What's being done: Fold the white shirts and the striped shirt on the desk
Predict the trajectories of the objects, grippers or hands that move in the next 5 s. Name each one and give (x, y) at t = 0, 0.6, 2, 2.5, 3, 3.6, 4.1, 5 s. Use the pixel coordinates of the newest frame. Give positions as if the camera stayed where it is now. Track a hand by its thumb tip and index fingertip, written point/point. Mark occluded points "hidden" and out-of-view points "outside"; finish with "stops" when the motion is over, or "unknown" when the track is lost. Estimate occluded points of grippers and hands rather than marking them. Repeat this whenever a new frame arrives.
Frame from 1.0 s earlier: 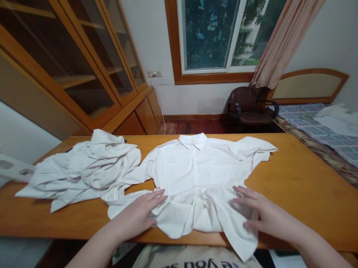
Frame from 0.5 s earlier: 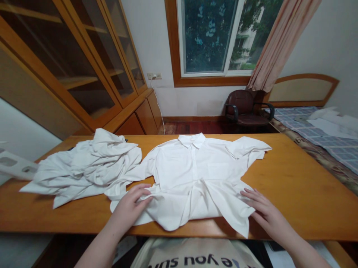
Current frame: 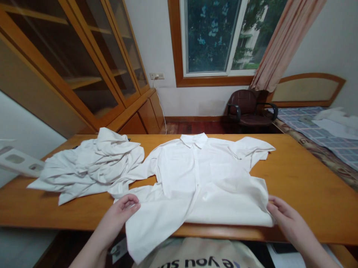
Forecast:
white collared button-up shirt: (197, 182) (198, 182) (199, 190) (198, 176) (199, 174) (198, 176) stops
left hand: (142, 204)/(138, 205) (158, 204)/(164, 188) (188, 186)/(191, 172) (187, 159)/(188, 150) (196, 166)/(195, 155) (192, 169)/(194, 161) (197, 193)/(201, 176) (198, 244)/(206, 208)
right hand: (267, 202)/(260, 202) (246, 230)/(238, 201) (212, 179)/(212, 166) (209, 160)/(210, 151) (209, 155)/(211, 146) (213, 192)/(211, 176) (211, 201)/(209, 179) (215, 243)/(201, 207)

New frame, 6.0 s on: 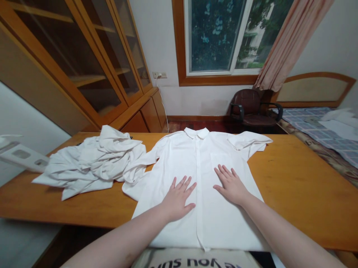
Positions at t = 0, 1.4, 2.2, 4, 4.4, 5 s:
white collared button-up shirt: (199, 181) (199, 182) (199, 184) hidden (193, 185) (189, 186)
left hand: (194, 206)/(197, 184) (205, 165)/(200, 153) unknown
right hand: (214, 185)/(215, 169) (216, 164)/(217, 156) (239, 154)/(249, 149) unknown

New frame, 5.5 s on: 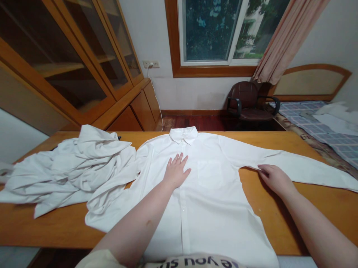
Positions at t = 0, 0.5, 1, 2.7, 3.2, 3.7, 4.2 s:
white collared button-up shirt: (185, 188) (184, 189) (185, 190) (185, 190) (185, 192) (185, 190) (194, 182)
right hand: (257, 172)/(256, 169) (251, 159)/(254, 151) (239, 153)/(246, 144) unknown

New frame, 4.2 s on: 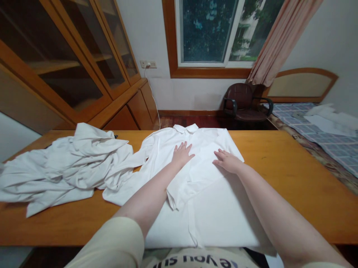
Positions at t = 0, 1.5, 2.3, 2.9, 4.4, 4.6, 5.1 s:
left hand: (194, 154)/(192, 145) (164, 168)/(164, 170) (155, 155)/(156, 155) (161, 172)/(159, 174) (160, 173)/(156, 176) (162, 166)/(160, 169) (159, 175)/(156, 175)
right hand: (214, 161)/(215, 152) (234, 146)/(231, 148) (228, 154)/(228, 150) (235, 153)/(231, 151) (234, 151)/(233, 152) (234, 148)/(235, 153) (235, 157)/(237, 159)

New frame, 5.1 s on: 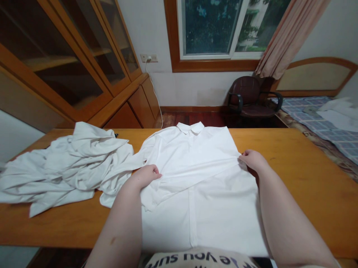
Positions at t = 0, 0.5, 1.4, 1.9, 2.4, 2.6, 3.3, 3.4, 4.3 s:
left hand: (160, 176)/(157, 176) (164, 175)/(159, 170) (201, 144)/(199, 133) (210, 153)/(208, 144) (206, 151)/(205, 143) (207, 152)/(204, 144) (196, 152)/(194, 153) (196, 152)/(194, 153) (197, 156)/(195, 157)
right hand: (241, 158)/(242, 159) (238, 150)/(240, 157) (226, 160)/(230, 163) (238, 150)/(236, 147) (239, 151)/(240, 157) (238, 151)/(239, 154) (236, 151)/(239, 156) (236, 150)/(238, 156) (240, 148)/(239, 149)

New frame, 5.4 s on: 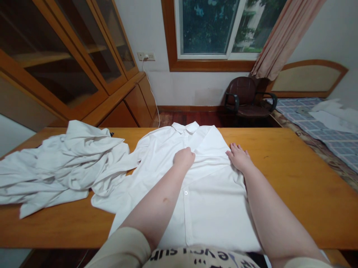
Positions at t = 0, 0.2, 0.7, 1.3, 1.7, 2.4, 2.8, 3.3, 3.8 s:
white collared button-up shirt: (187, 180) (187, 180) (188, 180) (187, 180) (185, 187) stops
left hand: (191, 153)/(189, 154) (191, 153)/(189, 154) (196, 153)/(198, 147) (197, 154)/(196, 148) (198, 161)/(197, 158) (199, 160)/(196, 156) (192, 157)/(191, 157) stops
right hand: (228, 151)/(229, 145) (232, 150)/(232, 147) (232, 150)/(234, 154) (231, 154)/(234, 159) (230, 155)/(235, 157) (227, 137)/(228, 140) (227, 135)/(229, 139) (230, 133)/(232, 137) unknown

